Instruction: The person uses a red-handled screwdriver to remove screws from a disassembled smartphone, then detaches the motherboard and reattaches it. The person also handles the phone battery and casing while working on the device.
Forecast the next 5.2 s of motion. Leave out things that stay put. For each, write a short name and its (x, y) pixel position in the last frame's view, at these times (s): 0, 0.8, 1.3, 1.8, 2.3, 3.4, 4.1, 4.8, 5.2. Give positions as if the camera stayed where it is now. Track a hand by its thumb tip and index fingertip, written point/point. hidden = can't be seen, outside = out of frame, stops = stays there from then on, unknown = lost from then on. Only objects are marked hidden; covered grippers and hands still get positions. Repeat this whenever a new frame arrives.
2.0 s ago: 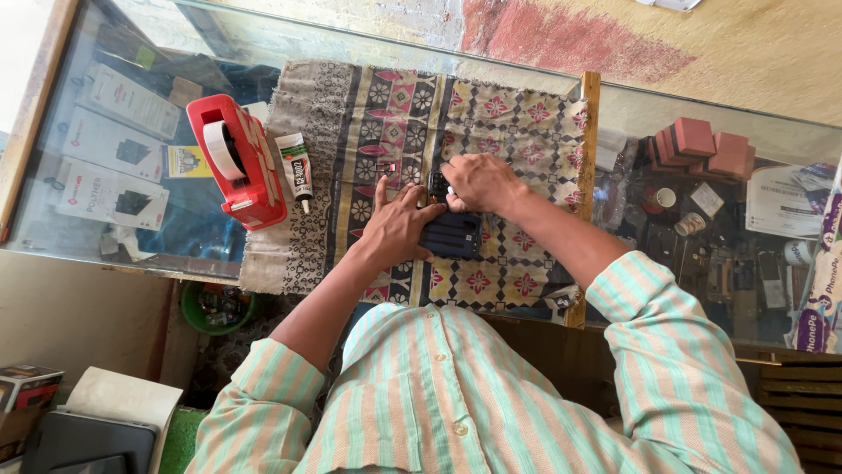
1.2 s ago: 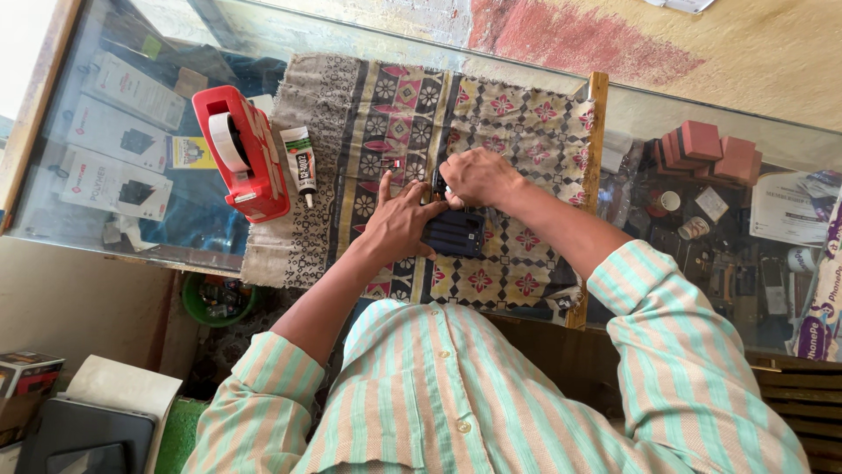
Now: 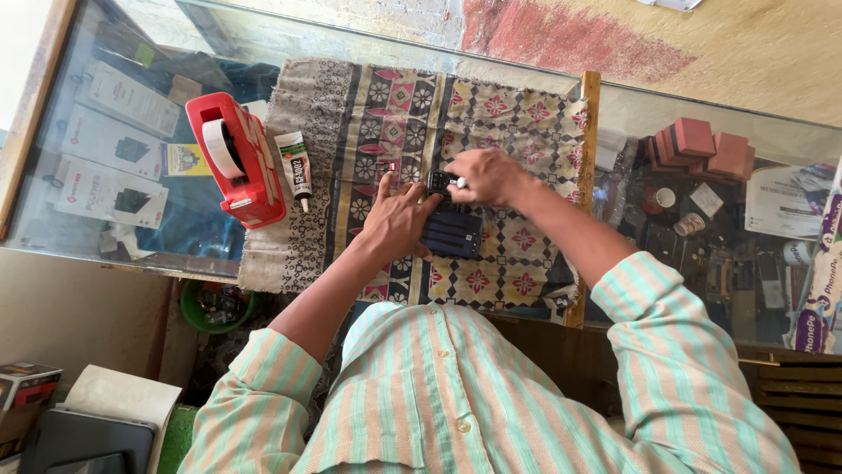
red-handled screwdriver: (457, 183) (493, 181) (490, 181) (489, 180) (478, 179) (490, 155) (483, 155) (475, 153) (472, 151)
right hand: (443, 182)/(449, 171) (475, 177)/(491, 165) (472, 179)/(491, 173) (467, 182)/(488, 173) (468, 186)/(467, 165) (485, 156)/(490, 130) (478, 154)/(480, 131) (472, 152)/(466, 128) (468, 151)/(464, 130)

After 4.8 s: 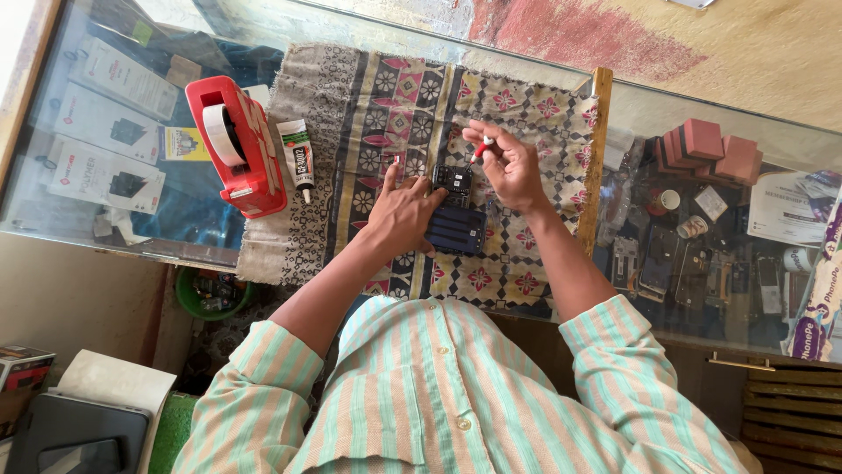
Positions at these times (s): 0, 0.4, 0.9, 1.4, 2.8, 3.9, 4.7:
red-handled screwdriver: (482, 147) (478, 145) (472, 140) hidden (451, 188) (529, 141) (547, 142)
black motherboard cover: (453, 176) (453, 176) (453, 176) (453, 176) (445, 175) (497, 146) (511, 155)
right hand: (478, 147)/(473, 122) (474, 146)/(471, 123) (462, 143)/(467, 121) (469, 155)/(457, 141) (451, 185)/(463, 172) (497, 146)/(496, 147) (512, 141)/(515, 148)

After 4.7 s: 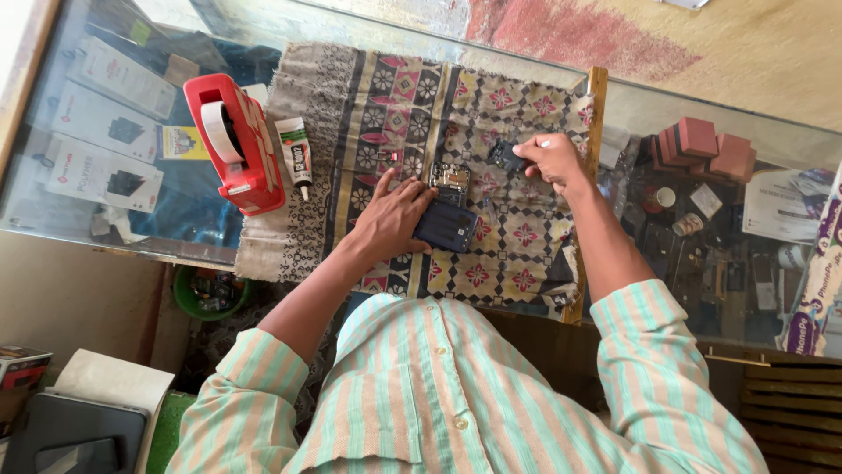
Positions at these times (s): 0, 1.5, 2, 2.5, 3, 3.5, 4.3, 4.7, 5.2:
red-handled screwdriver: (543, 144) (531, 160) (528, 160) (529, 160) (529, 161) (558, 146) (538, 166) (524, 146) (508, 149)
black motherboard cover: (508, 157) (493, 160) (493, 159) (495, 159) (494, 159) (493, 158) (457, 125) stops
left hand: (428, 255)/(431, 186) (490, 178)/(491, 141) (491, 177)/(493, 141) (492, 177)/(495, 141) (491, 176)/(494, 140) (489, 174)/(492, 136) (455, 140)/(451, 101) (449, 139)/(448, 102) (392, 178)/(391, 156)
right hand: (509, 142)/(512, 149) (550, 132)/(531, 147) (527, 137)/(521, 158) (527, 135)/(521, 156) (526, 135)/(522, 157) (548, 118)/(534, 135) (522, 170)/(523, 167) (500, 139)/(506, 137) (492, 143)/(498, 145)

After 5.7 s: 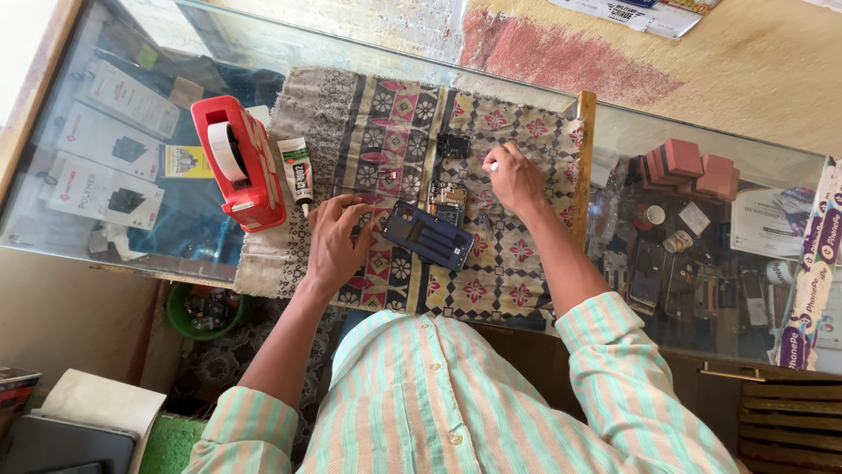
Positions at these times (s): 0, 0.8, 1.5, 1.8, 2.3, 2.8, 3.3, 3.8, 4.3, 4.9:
red-handled screwdriver: (493, 166) (527, 183) (517, 171) (523, 161) (527, 174) (514, 173) (514, 181) (517, 185) (499, 165) (493, 184)
left hand: (370, 223)/(368, 206) (361, 233)/(361, 219) (361, 234)/(361, 220) (361, 233)/(361, 219) (355, 234)/(355, 220) (356, 235)/(354, 221) (355, 236)/(355, 222) stops
right hand: (481, 155)/(485, 161) (513, 186)/(518, 187) (508, 174)/(497, 181) (514, 163)/(501, 168) (507, 189)/(514, 180) (496, 184)/(502, 181) (500, 180)/(504, 180) (512, 182)/(515, 179) (489, 163)/(491, 165) (479, 184)/(488, 186)

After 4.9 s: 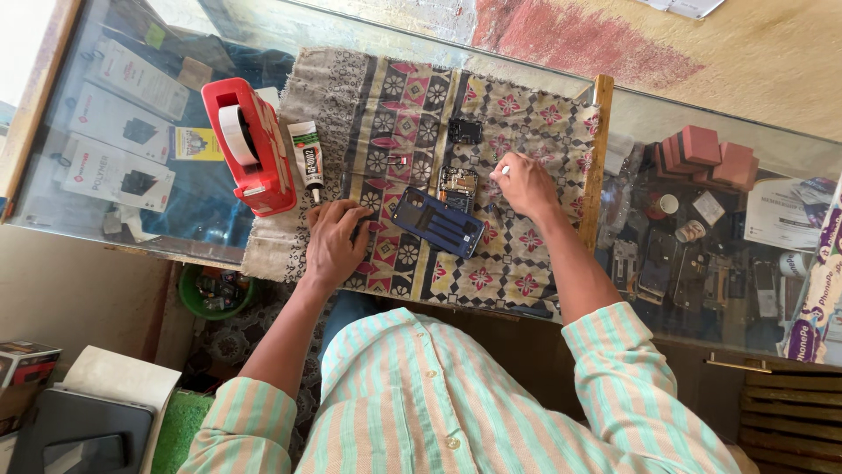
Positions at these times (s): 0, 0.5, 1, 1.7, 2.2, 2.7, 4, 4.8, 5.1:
red-handled screwdriver: (504, 170) (524, 150) (466, 184) (511, 166) (466, 184) (449, 185) (514, 176) (521, 190) (514, 197)
left hand: (366, 223)/(367, 212) (372, 227)/(374, 216) (378, 231)/(379, 218) (400, 237)/(402, 217) (435, 234)/(436, 195) (429, 225)/(430, 189) (436, 186)/(440, 186) (437, 187)/(438, 180) (416, 186)/(427, 181)
right hand: (490, 170)/(499, 172) (509, 141)/(513, 143) (455, 183)/(461, 183) (496, 174)/(503, 174) (455, 188)/(461, 186) (447, 189)/(456, 184) (497, 169)/(494, 170) (505, 186)/(504, 186) (492, 199)/(494, 199)

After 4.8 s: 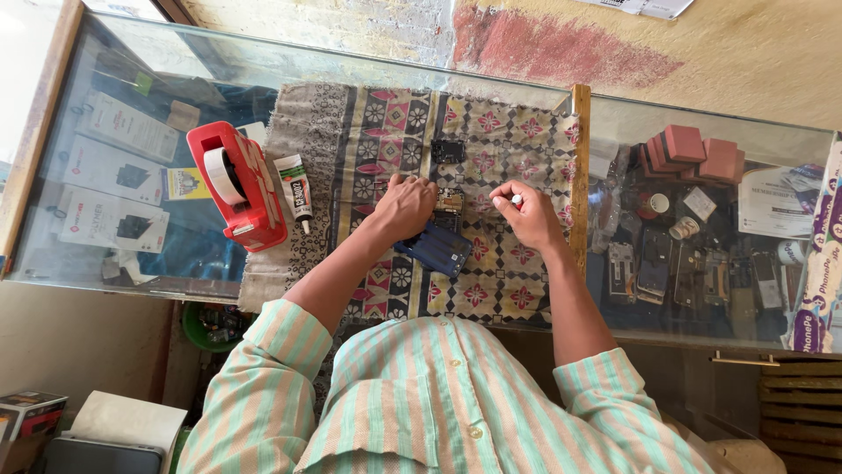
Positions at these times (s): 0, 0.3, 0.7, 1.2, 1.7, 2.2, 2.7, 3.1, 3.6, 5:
red-handled screwdriver: (512, 200) (505, 208) (484, 236) (465, 255) (507, 204) (458, 148) (435, 135) (497, 124) (484, 193) (467, 232)
blue phone back cover: (432, 244) (432, 244) (426, 241) (398, 236) (396, 143) (407, 138) stops
black motherboard cover: (447, 151) (447, 151) (447, 151) (447, 151) (447, 151) (446, 149) (419, 138) (410, 141) stops
left hand: (428, 204)/(429, 197) (407, 204)/(418, 199) (361, 213)/(355, 212) (391, 241)/(390, 234) (393, 138)/(379, 123) (399, 130)/(391, 119) (394, 135)/(395, 126) (386, 152)/(385, 137) (408, 224)/(407, 212) (427, 235)/(423, 229)
right hand: (495, 198)/(495, 197) (484, 211)/(486, 211) (463, 247)/(471, 243) (434, 262)/(437, 256) (480, 206)/(484, 203) (434, 164)/(438, 125) (409, 152)/(415, 119) (469, 123)/(470, 126) (461, 226)/(469, 169) (452, 282)/(451, 187)

